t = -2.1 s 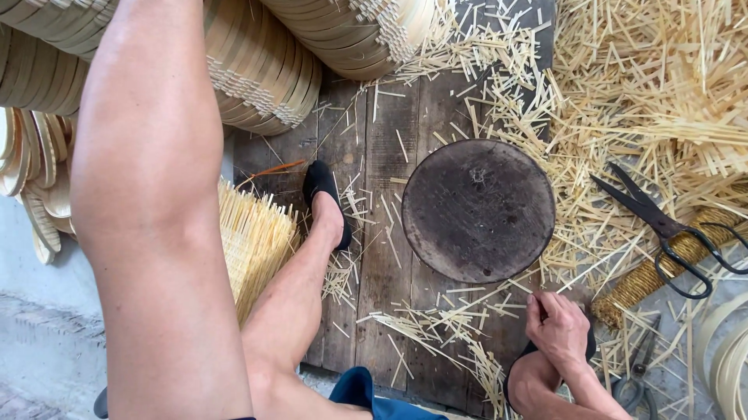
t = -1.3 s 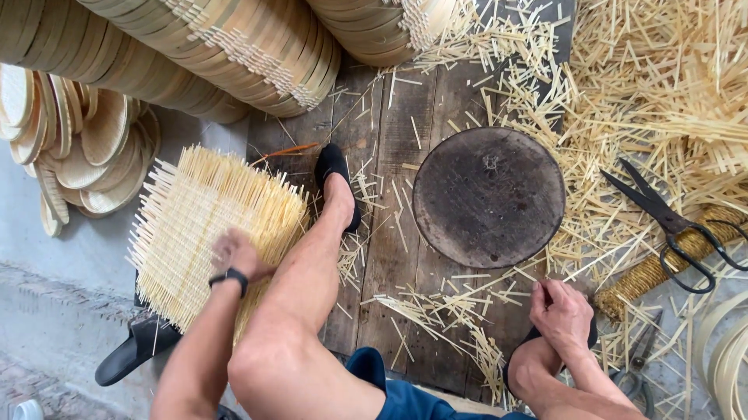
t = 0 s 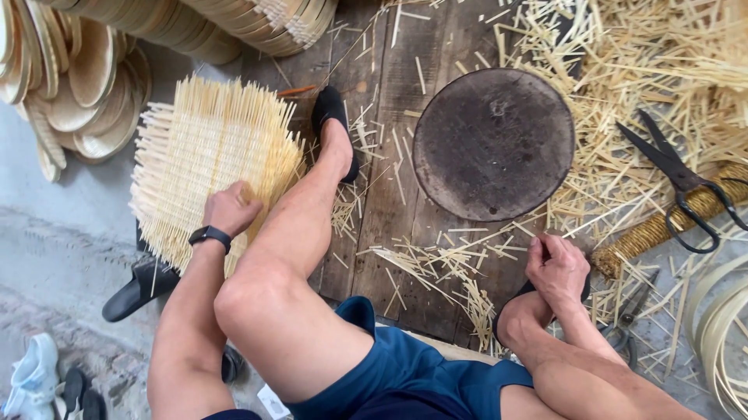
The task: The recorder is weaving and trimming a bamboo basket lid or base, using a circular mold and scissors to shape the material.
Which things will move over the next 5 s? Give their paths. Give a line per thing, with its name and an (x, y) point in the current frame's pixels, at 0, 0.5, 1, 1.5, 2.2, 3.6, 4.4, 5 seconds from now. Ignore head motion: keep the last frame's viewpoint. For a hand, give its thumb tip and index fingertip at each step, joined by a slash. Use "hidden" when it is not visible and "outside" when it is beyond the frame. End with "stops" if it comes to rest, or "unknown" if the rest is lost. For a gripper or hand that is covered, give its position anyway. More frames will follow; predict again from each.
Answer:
woven bamboo mat: (210, 173) (329, 94) (499, 151) (503, 147) (504, 144) (504, 141) (490, 161) (490, 161)
thin bamboo hoop: hidden hidden hidden hidden hidden outside (566, 201) (617, 277)
left hand: (257, 202)/(245, 185) (279, 173)/(294, 135) (459, 234)/(464, 216) (438, 172)/(414, 143) (456, 225)/(492, 175) (469, 232)/(501, 175) (487, 113)/(505, 126) (488, 113)/(501, 182)
right hand: (534, 240)/(537, 241) (543, 227)/(540, 229) (568, 176)/(575, 170) (568, 171)/(580, 163) (573, 169)/(581, 162) outside (601, 251)/(639, 174) (500, 171)/(570, 180)

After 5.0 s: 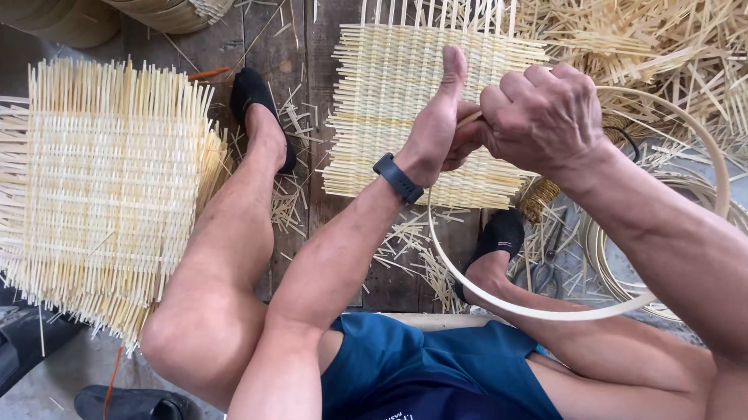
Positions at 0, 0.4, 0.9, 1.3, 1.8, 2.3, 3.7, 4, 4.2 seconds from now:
woven bamboo mat: (421, 114) (421, 114) (421, 114) (421, 114) (421, 114) (421, 114) (452, 84) (443, 76) (441, 65)
thin bamboo hoop: (577, 201) (506, 75) (485, 106) (431, 96) (425, 117) (427, 119) (445, 105) (434, 100) (432, 101)
left hand: (441, 60)/(458, 134) (360, 39)/(393, 50) (358, 46)/(374, 79) (330, 93)/(332, 79) (345, 117)/(337, 105) (348, 121)/(343, 114) (417, 36)/(406, 49) (421, 29)/(424, 30) (429, 29)/(426, 24)
right hand: (454, 123)/(520, 122) outside/(632, 4) (608, 10)/(584, 39) (524, 91)/(522, 80) (500, 118)/(505, 107) (499, 116)/(506, 110) (389, 184)/(396, 139) (423, 114)/(419, 91) (444, 33)/(441, 28)

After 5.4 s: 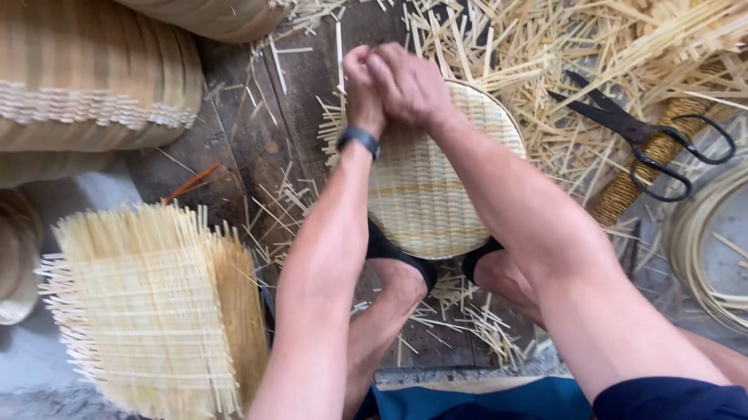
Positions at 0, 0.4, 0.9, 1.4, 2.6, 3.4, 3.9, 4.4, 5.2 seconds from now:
woven bamboo mat: (438, 173) (427, 173) (417, 152) (428, 153) (436, 172) (427, 179) (430, 178) (431, 182) (441, 172)
thin bamboo hoop: (438, 169) (428, 170) (417, 153) (428, 155) (434, 173) (424, 181) (430, 179) (431, 183) (441, 173)
large black scissors: (636, 131) (636, 131) (636, 131) (636, 131) (618, 143) (569, 170) (581, 170) (497, 162) (558, 146)
left hand: (374, 50)/(364, 49) (334, 130)/(347, 138) (320, 129)/(312, 145) (346, 156)/(347, 156) (474, 171)/(397, 145) (457, 188)/(381, 148) (462, 195)/(402, 138) (463, 204)/(415, 136) (468, 205)/(416, 140)
right hand: (374, 59)/(374, 57) (337, 126)/(389, 119) (503, 151)/(512, 109) (509, 180)/(526, 161) (633, 185)/(667, 155) (532, 207)/(545, 214) (568, 193)/(608, 193) (491, 164)/(505, 183) (566, 163)/(586, 170)

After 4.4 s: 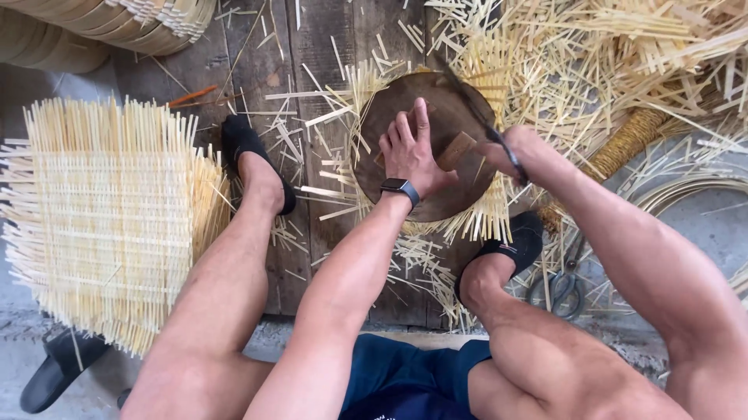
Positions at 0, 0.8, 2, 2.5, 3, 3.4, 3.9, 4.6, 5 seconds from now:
large black scissors: (492, 133) (551, 131) (520, 115) (524, 119) (516, 122) (516, 109) (511, 108) (520, 124) (585, 130)
left hand: (454, 173)/(416, 95) (458, 175)/(416, 100) (457, 184)/(411, 113) (429, 205)/(435, 117) (411, 213)/(449, 133) (457, 192)/(449, 121) (438, 204)/(464, 135) (422, 199)/(453, 163) (471, 183)/(456, 133)
right hand: (486, 134)/(497, 156) (557, 149)/(574, 158) (538, 129)/(557, 138) (551, 135)/(567, 141) (526, 139)/(559, 126) (531, 136)/(570, 116) (524, 122)/(555, 101) (544, 138)/(550, 143) (560, 150)/(574, 160)

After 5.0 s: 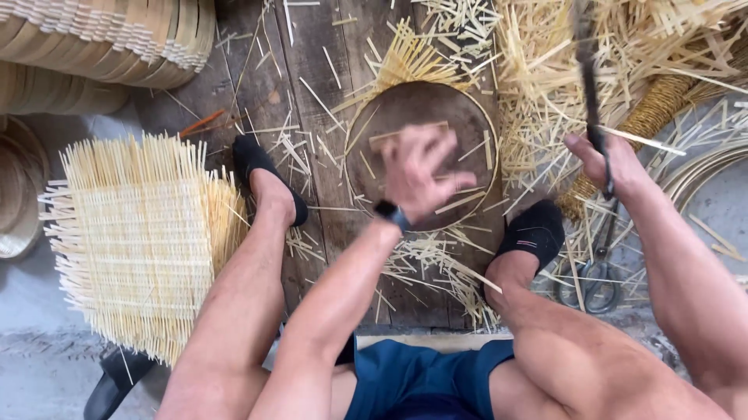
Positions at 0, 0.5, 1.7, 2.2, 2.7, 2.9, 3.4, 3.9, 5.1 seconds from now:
large black scissors: (591, 117) (514, 109) (539, 129) (532, 120) (520, 113) (508, 106) (510, 115) (621, 107) (611, 106)
left hand: (473, 183)/(452, 135) (434, 158)/(420, 122) (452, 120)/(367, 124) (466, 150)/(393, 108) (464, 180)/(421, 106) (461, 183)/(420, 107) (445, 201)/(434, 117) (430, 102)/(423, 75) (360, 140)/(357, 139)
right hand: (566, 140)/(583, 149) (507, 126)/(528, 150) (551, 149)/(579, 153) (542, 138)/(573, 125) (536, 137)/(572, 116) (532, 121)/(553, 113) (527, 138)/(558, 127) (601, 144)/(673, 125) (493, 182)/(499, 177)

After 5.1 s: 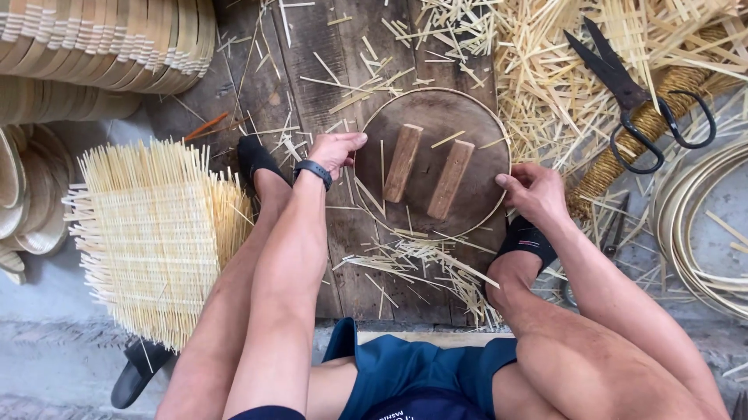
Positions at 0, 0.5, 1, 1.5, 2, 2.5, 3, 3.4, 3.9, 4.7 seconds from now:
round dark wooden mold: (432, 163) (439, 160) (443, 142) (425, 130) (455, 106) (455, 82) (515, 176) (465, 138) (449, 135) (425, 131)
woven bamboo mat: hidden hidden hidden hidden (446, 94) (447, 54) (397, 85) (345, 100) (412, 132) outside
thin bamboo hoop: (432, 163) (437, 161) (440, 144) (424, 132) (449, 99) (447, 64) (397, 85) (345, 100) (412, 132) outside
left hand: (364, 138)/(361, 137) (358, 146)/(351, 152) (387, 190)/(394, 196) (409, 195)/(416, 195) (411, 173)/(379, 105) (406, 77)/(403, 58) (340, 92)/(335, 67) (215, 39)/(221, 98) (347, 51)/(355, 77) outside
right hand: (500, 178)/(507, 172) (504, 173)/(509, 176) (503, 163)/(502, 167) (483, 169)/(482, 170) (454, 120)/(452, 109) (430, 112)/(424, 102) (533, 197)/(512, 181) (497, 171)/(469, 168) (474, 207)/(462, 189) (505, 198)/(499, 191)

